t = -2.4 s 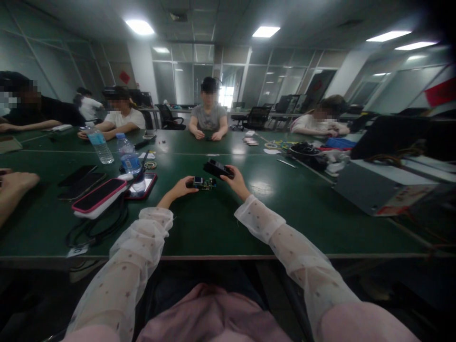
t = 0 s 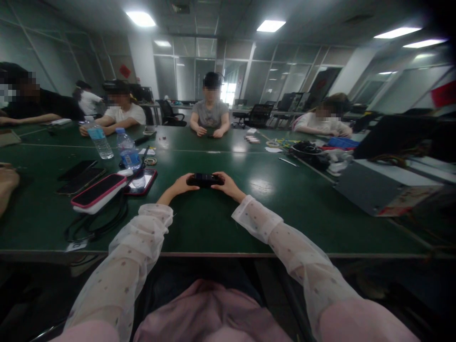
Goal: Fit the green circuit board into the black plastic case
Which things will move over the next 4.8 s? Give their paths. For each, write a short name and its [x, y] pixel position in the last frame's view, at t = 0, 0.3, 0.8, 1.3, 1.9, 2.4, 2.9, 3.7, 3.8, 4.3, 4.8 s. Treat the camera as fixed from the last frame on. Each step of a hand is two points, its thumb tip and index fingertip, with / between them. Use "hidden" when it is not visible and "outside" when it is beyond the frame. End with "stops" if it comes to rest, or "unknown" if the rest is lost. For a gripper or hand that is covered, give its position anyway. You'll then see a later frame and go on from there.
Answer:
black plastic case: [207, 180] [209, 177] [234, 165] [235, 168] [237, 171] [231, 165] [209, 173] [206, 179] stops
right hand: [212, 187]/[214, 175] [213, 184]/[215, 172] [234, 172]/[243, 164] unknown

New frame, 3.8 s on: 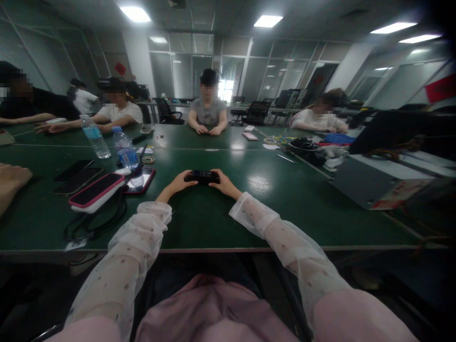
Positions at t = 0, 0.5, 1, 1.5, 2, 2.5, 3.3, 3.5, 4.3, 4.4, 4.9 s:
black plastic case: [204, 177] [204, 177] [204, 177] [204, 177] [206, 175] [221, 162] [236, 169] [237, 169] [217, 164] [212, 167] [206, 173]
right hand: [210, 185]/[210, 172] [210, 184]/[211, 172] [210, 185]/[210, 172] [210, 184]/[211, 172] [211, 182]/[214, 171] [224, 169]/[231, 161] [235, 174]/[246, 166] [236, 172]/[246, 166] [220, 170]/[225, 162] [216, 173]/[220, 163] [211, 179]/[213, 167]

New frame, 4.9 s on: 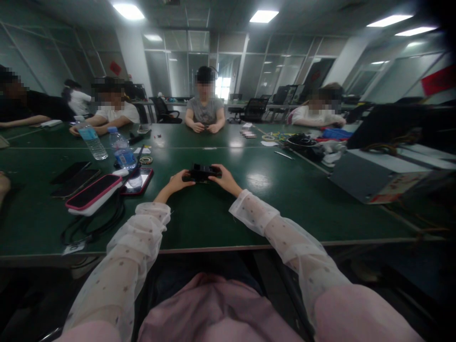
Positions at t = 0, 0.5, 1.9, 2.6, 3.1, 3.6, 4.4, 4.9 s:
black plastic case: [204, 172] [203, 176] [204, 176] [205, 175] [223, 162] [235, 167] [234, 166] [209, 169]
right hand: [210, 177]/[211, 166] [210, 183]/[209, 171] [210, 184]/[210, 171] [210, 181]/[211, 169] [224, 169]/[231, 159] [237, 172]/[244, 164] [234, 171]/[242, 163] [212, 175]/[215, 164]

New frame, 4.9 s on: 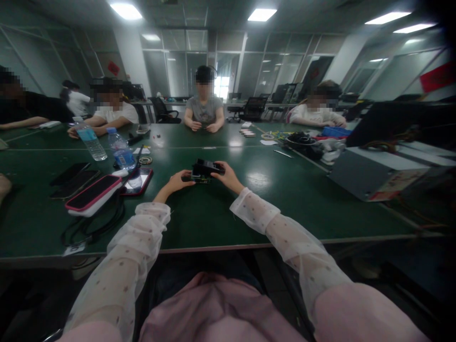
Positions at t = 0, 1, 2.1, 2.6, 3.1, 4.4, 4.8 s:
black plastic case: [208, 168] [203, 176] [202, 177] [215, 165] [227, 165] [229, 166] [232, 165]
right hand: [212, 174]/[215, 163] [209, 185]/[209, 172] [209, 184]/[210, 171] [217, 173]/[222, 162] [228, 172]/[235, 163] [230, 173]/[237, 164] [232, 172]/[240, 164]

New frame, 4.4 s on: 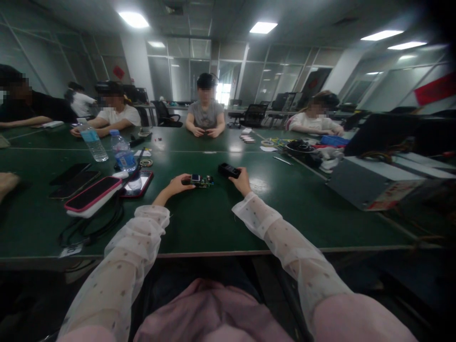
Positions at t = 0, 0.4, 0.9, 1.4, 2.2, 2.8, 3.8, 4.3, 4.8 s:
black plastic case: [229, 171] [231, 170] [229, 172] [206, 172] [202, 180] [202, 180] [224, 167] [229, 171] [229, 172]
right hand: [230, 178]/[236, 169] [232, 177]/[240, 169] [229, 178]/[236, 170] [210, 180]/[213, 168] [208, 188]/[208, 175] [208, 189]/[208, 176] [224, 174]/[232, 165] [231, 178]/[237, 169] [230, 178]/[237, 170]

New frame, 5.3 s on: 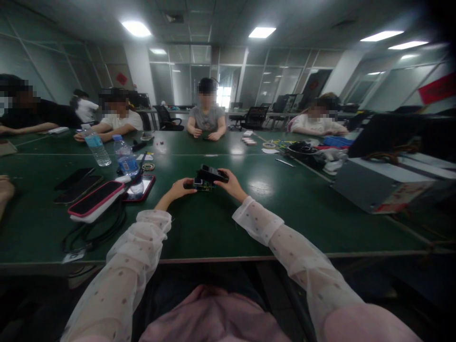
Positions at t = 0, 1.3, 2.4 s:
black plastic case: [212, 175] [206, 184] [208, 181]
right hand: [215, 182]/[218, 170] [211, 192]/[210, 179] [213, 188]/[214, 176]

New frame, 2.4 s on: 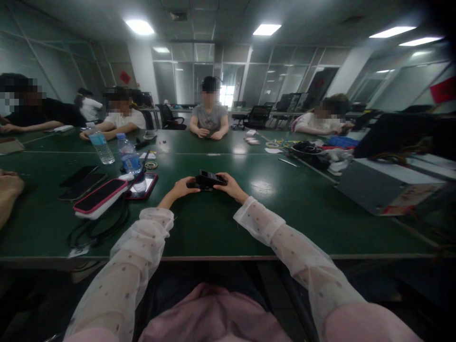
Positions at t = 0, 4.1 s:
black plastic case: [210, 180] [232, 175]

